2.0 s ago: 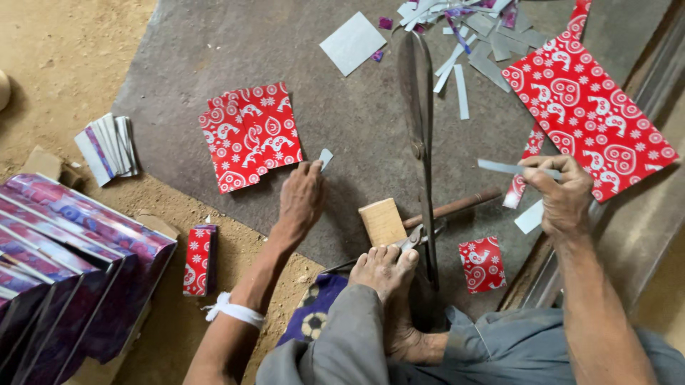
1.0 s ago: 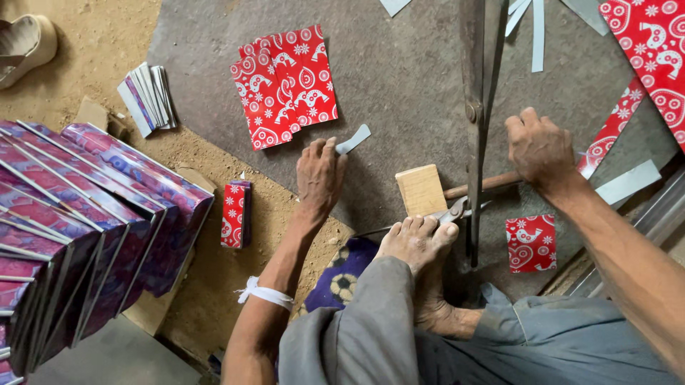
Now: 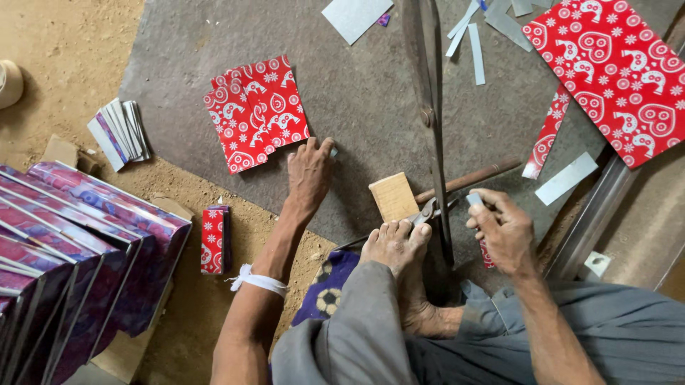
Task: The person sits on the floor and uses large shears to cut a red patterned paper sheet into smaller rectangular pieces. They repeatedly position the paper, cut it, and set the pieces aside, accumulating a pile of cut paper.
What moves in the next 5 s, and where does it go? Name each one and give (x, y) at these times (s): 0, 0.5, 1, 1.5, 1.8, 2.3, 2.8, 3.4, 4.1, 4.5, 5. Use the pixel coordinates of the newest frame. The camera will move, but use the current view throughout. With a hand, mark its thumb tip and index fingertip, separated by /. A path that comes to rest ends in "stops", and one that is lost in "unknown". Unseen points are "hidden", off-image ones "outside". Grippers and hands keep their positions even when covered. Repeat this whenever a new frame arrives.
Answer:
thin gray paper strip: (475, 201) (452, 219) (446, 223) (443, 222) (440, 222) (439, 222) (437, 224) (435, 224) (435, 225) (436, 224) (426, 230)
small curved gray paper piece: (333, 153) (374, 192) (443, 257) (458, 251) (454, 253) (455, 253) (451, 253) (445, 253) (446, 253) (404, 238) (358, 233)
left hand: (329, 160)/(328, 144) (370, 186)/(368, 180) (405, 232)/(412, 209) (418, 237)/(423, 226) (416, 237)/(416, 211) (416, 238)/(405, 193) (415, 238)/(404, 194) (412, 240)/(402, 195) (412, 239)/(402, 194) (375, 229)/(372, 196) (401, 249)/(409, 231)
right hand: (476, 207)/(475, 193) (455, 227)/(452, 206) (440, 229)/(443, 206) (440, 226)/(441, 207) (437, 228)/(439, 208) (436, 228)/(437, 208) (436, 230)/(435, 210) (433, 230)/(432, 211) (433, 231)/(431, 212) (436, 229)/(435, 210) (425, 237)/(422, 217)

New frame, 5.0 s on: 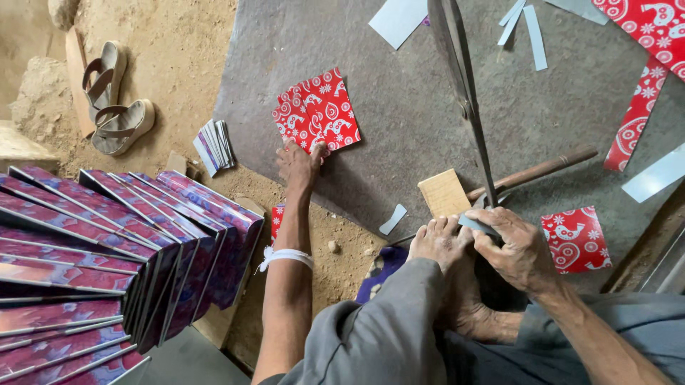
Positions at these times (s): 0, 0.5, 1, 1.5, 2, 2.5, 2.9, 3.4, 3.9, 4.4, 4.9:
red patterned paper sheet: (303, 118) (295, 132) (308, 150) (433, 179) (444, 194) (439, 192) (449, 201) (440, 197) (439, 197) (439, 197) (413, 184)
thin gray paper strip: (479, 226) (481, 225) (484, 227) (518, 212) (514, 206) (487, 229) (507, 193) (518, 203) (487, 221) (492, 216) (535, 216)
left hand: (460, 248)/(469, 230) (463, 244)/(471, 228) (463, 248)/(470, 228) (438, 212)/(442, 203) (450, 232)/(458, 227) (447, 227)/(451, 218) (451, 233)/(455, 217) (447, 230)/(450, 225) (446, 229)/(452, 223) (445, 228)/(451, 221) (424, 211)/(435, 210)
right hand: (479, 233)/(474, 212) (482, 231)/(477, 210) (480, 234)/(476, 213) (521, 216)/(522, 193) (524, 212)/(523, 188) (501, 235)/(493, 215) (509, 211)/(514, 187) (520, 213)/(518, 191) (504, 232)/(491, 212) (500, 235)/(488, 213) (537, 229)/(538, 205)

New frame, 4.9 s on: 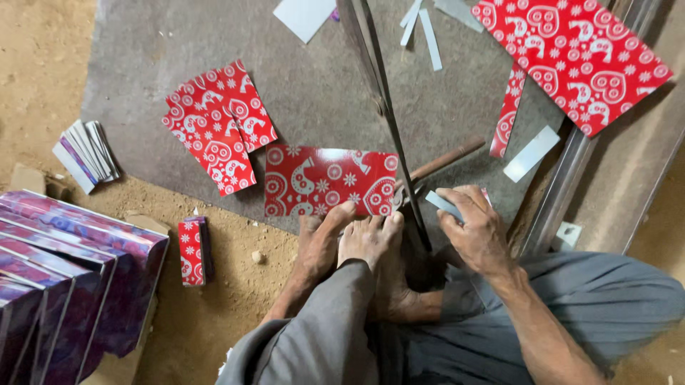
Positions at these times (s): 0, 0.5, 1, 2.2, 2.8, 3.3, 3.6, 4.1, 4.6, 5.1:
red patterned paper sheet: (331, 182) (276, 87) outside (311, 53) (312, 52) (313, 53) (313, 53) (311, 54) (266, 95) (308, 154)
thin gray paper strip: (443, 204) (431, 52) stops
left hand: (344, 208)/(354, 206) (302, 114)/(316, 107) outside (336, 72)/(342, 65) (336, 73)/(345, 68) (335, 72)/(347, 69) (335, 73)/(345, 68) (335, 74)/(346, 69) (286, 121)/(284, 118) (309, 192)/(308, 177)
right hand: (442, 214)/(441, 193) (436, 173)/(448, 141) (415, 227)/(417, 208) (421, 239)/(422, 212) (413, 235)/(413, 217) (410, 229)/(410, 218) (409, 225)/(409, 220) (410, 223)/(409, 225) (415, 218)/(424, 195) (360, 92)/(354, 52)

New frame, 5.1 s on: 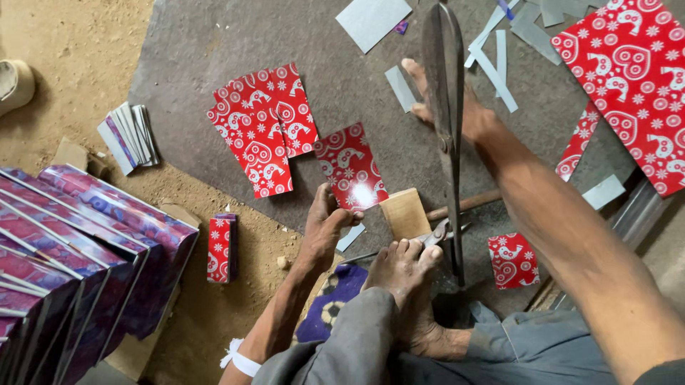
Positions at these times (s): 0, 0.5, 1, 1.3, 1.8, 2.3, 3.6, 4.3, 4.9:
large metal shears: (447, 143) (447, 143) (447, 143) (447, 143) (447, 143) (447, 143) (440, 131) (440, 133) (437, 136)
red patterned paper sheet: (350, 168) (357, 177) (457, 150) (480, 165) (476, 164) (475, 164) (463, 23) (473, 33) (474, 36)
gray rectangular paper piece: (401, 89) (507, 119) (447, 161) (422, 153) (431, 160) (428, 156) (410, 45) (418, 54) (421, 57)
left hand: (346, 208)/(346, 191) (313, 182)/(321, 176) (430, 150)/(432, 134) (411, 158)/(412, 136) (420, 163)/(423, 143) (412, 168)/(419, 135) (400, 51)/(402, 16) (407, 57)/(407, 22) (408, 59)/(407, 23)
right hand: (413, 109)/(413, 66) (516, 114)/(527, 101) (452, 150)/(460, 126) (427, 164)/(438, 130) (426, 198)/(432, 177) (428, 204)/(434, 184) (450, 269)/(458, 239) (444, 261)/(444, 242) (440, 246)/(440, 239)

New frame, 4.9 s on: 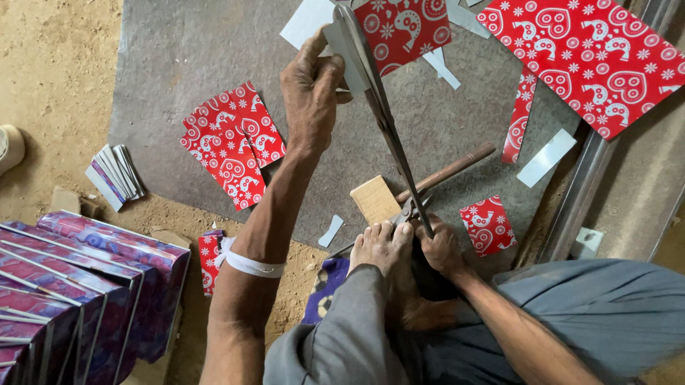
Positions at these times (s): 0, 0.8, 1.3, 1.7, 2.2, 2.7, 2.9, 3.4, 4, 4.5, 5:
red patterned paper sheet: (400, 28) (406, 92) (418, 101) (460, 170) (438, 183) outside outside (386, 44) (384, 68) (380, 68) (386, 56)
gray rectangular paper piece: (346, 56) (331, 177) (319, 169) (411, 178) (402, 184) (311, 5) outside (342, 61) (347, 76) (346, 73) (323, 186)
small red patterned paper piece: hidden hidden (333, 173) (321, 187) stops
left hand: (336, 59)/(330, 28) (337, 180)/(322, 161) (318, 174)/(324, 166) (406, 178)/(409, 166) (394, 185)/(393, 162) (299, 27)/outside outside (333, 65)/(329, 37) (332, 70)/(331, 42) (332, 69)/(337, 52) (327, 188)/(319, 175)
right hand: (419, 227)/(418, 222) (420, 132)/(451, 100) (431, 99)/(434, 96) (494, 177)/(497, 164) (464, 192)/(467, 179) (424, 234)/(434, 218) (423, 229)/(422, 214) (429, 252)/(431, 221) (420, 240)/(418, 228) (413, 230)/(415, 229) (413, 141)/(436, 110)

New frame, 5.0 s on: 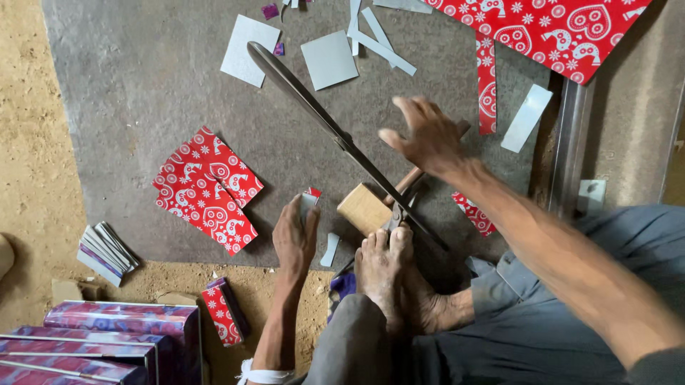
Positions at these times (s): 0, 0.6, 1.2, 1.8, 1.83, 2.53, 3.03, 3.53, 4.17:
large metal shears: (345, 141) (345, 141) (345, 141) (345, 141) (345, 141) (353, 127) (351, 129) (350, 134) (351, 136)
red patterned paper sheet: (330, 60) (372, 100) (430, 157) (397, 186) (397, 187) (305, 76) (308, 64) (325, 88) hidden
gray rectangular paper piece: (307, 205) (314, 214) (337, 205) (377, 196) (377, 196) (280, 102) (276, 80) (296, 101) (299, 109)
small red patterned paper piece: (314, 194) (310, 207) stops
left hand: (311, 207)/(301, 196) (307, 227)/(302, 212) (328, 209)/(325, 212) (365, 199)/(361, 175) (365, 198)/(360, 175) (268, 121)/(257, 87) (247, 74)/(239, 57) (271, 93)/(263, 73) (267, 96)/(272, 91)
right hand: (382, 137)/(397, 99) (338, 64)/(346, 66) (456, 173)/(452, 148) (418, 202)/(415, 186) (417, 203)/(414, 186) (425, 220)/(429, 190) (426, 233)/(424, 210) (422, 239)/(420, 213) (414, 223)/(414, 227)

